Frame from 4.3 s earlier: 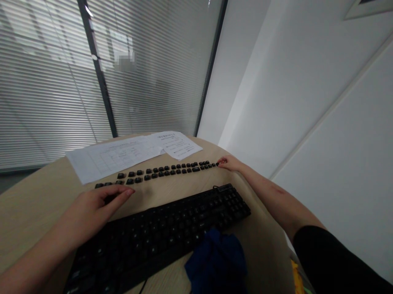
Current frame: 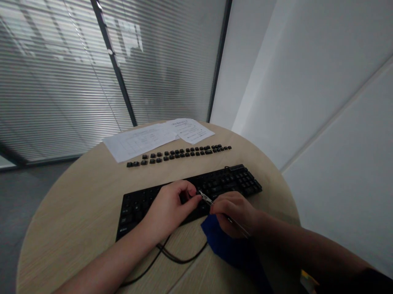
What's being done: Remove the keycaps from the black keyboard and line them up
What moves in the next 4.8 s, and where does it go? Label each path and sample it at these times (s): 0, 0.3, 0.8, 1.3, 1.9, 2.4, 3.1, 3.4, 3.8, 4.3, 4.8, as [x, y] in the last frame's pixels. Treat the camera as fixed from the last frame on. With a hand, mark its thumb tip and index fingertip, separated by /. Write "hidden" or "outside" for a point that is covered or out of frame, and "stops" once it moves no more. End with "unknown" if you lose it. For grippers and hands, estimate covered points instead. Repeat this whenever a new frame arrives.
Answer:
wire keycap puller: [221, 211] [226, 196] [229, 177] hidden hidden hidden hidden hidden hidden [255, 155] [256, 158]
black keycap: [198, 192] [189, 188] [197, 197] [206, 205] [240, 148] [237, 148] [233, 146] stops
left hand: [200, 196]/[195, 200] [194, 190]/[188, 194] [203, 200]/[197, 203] [207, 210]/[202, 212] [171, 175]/[172, 170] [154, 165]/[153, 166] [155, 166]/[155, 167] [154, 166]/[155, 166] [154, 166]/[155, 167] [165, 182]/[163, 186] [166, 185]/[167, 185]
right hand: [216, 215]/[212, 219] [224, 202]/[221, 207] [228, 194]/[215, 182] [210, 211]/[209, 207] [241, 152]/[239, 149] [237, 149]/[236, 148] [234, 147]/[232, 146] [234, 148]/[232, 145] [241, 133]/[239, 136] [253, 156]/[251, 153] [252, 154]/[250, 159]

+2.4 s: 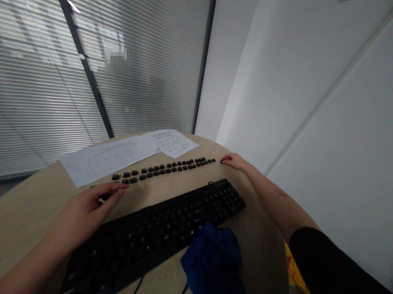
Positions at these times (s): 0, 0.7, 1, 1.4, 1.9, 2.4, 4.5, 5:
wire keycap puller: hidden hidden hidden hidden [239, 172] [240, 173] hidden [246, 180]
left hand: [126, 192]/[126, 191] [126, 193]/[127, 192] [125, 193]/[128, 192] [126, 193]/[128, 192] [139, 210]/[138, 214] [141, 215]/[143, 213] [140, 213]/[144, 209] [141, 212]/[143, 209]
right hand: [222, 162]/[221, 161] [218, 161]/[217, 159] [219, 161]/[217, 158] [224, 147]/[223, 150] [236, 173]/[235, 169] [235, 170]/[234, 174] unknown

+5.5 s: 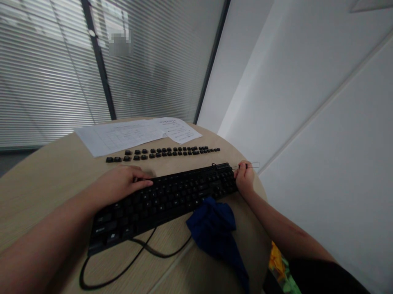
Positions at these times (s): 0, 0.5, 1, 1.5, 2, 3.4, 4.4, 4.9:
wire keycap puller: [244, 167] [236, 162] [235, 163] [245, 162] [243, 171] [226, 167] hidden hidden
black keycap: hidden hidden hidden [237, 162] [237, 161] [228, 173] [221, 147] [221, 148]
left hand: [152, 182]/[152, 182] [193, 177]/[191, 173] [225, 185]/[229, 178] [226, 185]/[229, 178] [228, 165]/[226, 161] [226, 177]/[223, 181] [108, 151]/[112, 154] [104, 155]/[107, 158]
right hand: [241, 163]/[238, 165] [233, 160]/[230, 165] [234, 160]/[229, 165] [241, 160]/[235, 163] [240, 169]/[236, 170] [221, 179]/[218, 175] [222, 151]/[220, 149] [224, 150]/[222, 147]

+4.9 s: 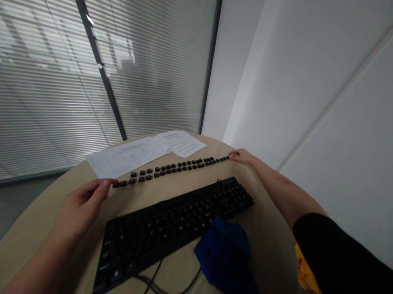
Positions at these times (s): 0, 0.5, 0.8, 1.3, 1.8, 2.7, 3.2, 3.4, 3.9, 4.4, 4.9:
wire keycap puller: hidden [235, 137] [123, 215] [124, 224] [122, 227] [125, 229] [119, 234] [119, 235] [120, 241] [119, 240] [123, 238]
left hand: [110, 184]/[115, 184] [124, 200]/[124, 204] [121, 225]/[113, 234] [117, 232]/[123, 230] [119, 233]/[122, 232] [118, 231]/[122, 232] [119, 231]/[122, 232] [119, 233]/[123, 232] [118, 235]/[127, 228] [118, 236]/[123, 233] [118, 235]/[125, 229]
right hand: [231, 158]/[229, 156] [237, 125]/[225, 134] [111, 213]/[121, 215] [112, 219]/[123, 223] [106, 239]/[117, 237] [108, 228]/[123, 229] [104, 233]/[119, 236] [108, 229]/[119, 236] [109, 248]/[120, 249] stops

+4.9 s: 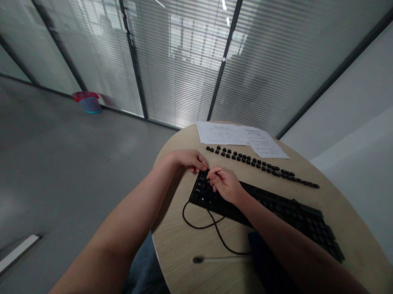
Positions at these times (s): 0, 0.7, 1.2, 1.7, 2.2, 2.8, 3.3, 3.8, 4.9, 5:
wire keycap puller: [213, 176] [226, 162] [231, 162] [231, 161] [231, 161] [231, 162] [220, 173] [214, 175] [231, 161] [232, 162]
black keycap: hidden [214, 165] [208, 153] stops
left hand: [206, 173]/[207, 173] [209, 163]/[211, 161] [205, 155]/[206, 154] [204, 155]/[206, 151] [205, 155]/[207, 150] [204, 153]/[206, 148] [211, 172]/[211, 172] [207, 175]/[210, 174] [214, 168]/[215, 166] [214, 168]/[216, 167]
right hand: [207, 175]/[207, 180] [230, 154]/[224, 162] [234, 151]/[227, 162] [238, 150]/[229, 161] [237, 150]/[229, 160] [237, 150]/[229, 160] [219, 165]/[217, 174] [210, 175]/[213, 183] [236, 152]/[228, 162] [236, 152]/[229, 161]

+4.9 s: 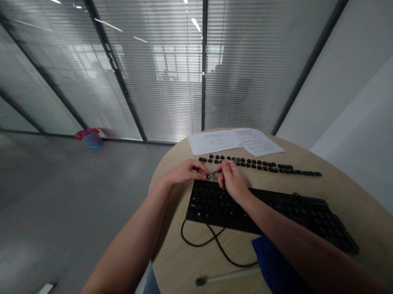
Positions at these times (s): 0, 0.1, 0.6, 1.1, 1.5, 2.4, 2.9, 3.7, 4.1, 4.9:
wire keycap puller: [220, 170] [221, 170] [224, 170] [225, 168] [225, 169] [225, 169] [225, 169] [224, 169] [227, 172] [217, 184]
black keycap: [208, 176] [209, 177] [206, 162] [207, 165] stops
left hand: [206, 179]/[208, 177] [207, 180]/[209, 178] [204, 165]/[205, 163] [205, 167]/[207, 167] [205, 168]/[206, 166] [198, 165]/[203, 164] [206, 166]/[207, 164] [205, 160]/[206, 161] [215, 175]/[213, 179] [216, 181]/[214, 185]
right hand: [221, 160]/[218, 170] [222, 160]/[219, 170] [227, 156]/[222, 168] [228, 155]/[223, 168] [229, 156]/[224, 168] [228, 157]/[223, 168] [228, 156]/[224, 168] [229, 157]/[224, 168] [223, 159]/[223, 171] [211, 186]/[214, 195]

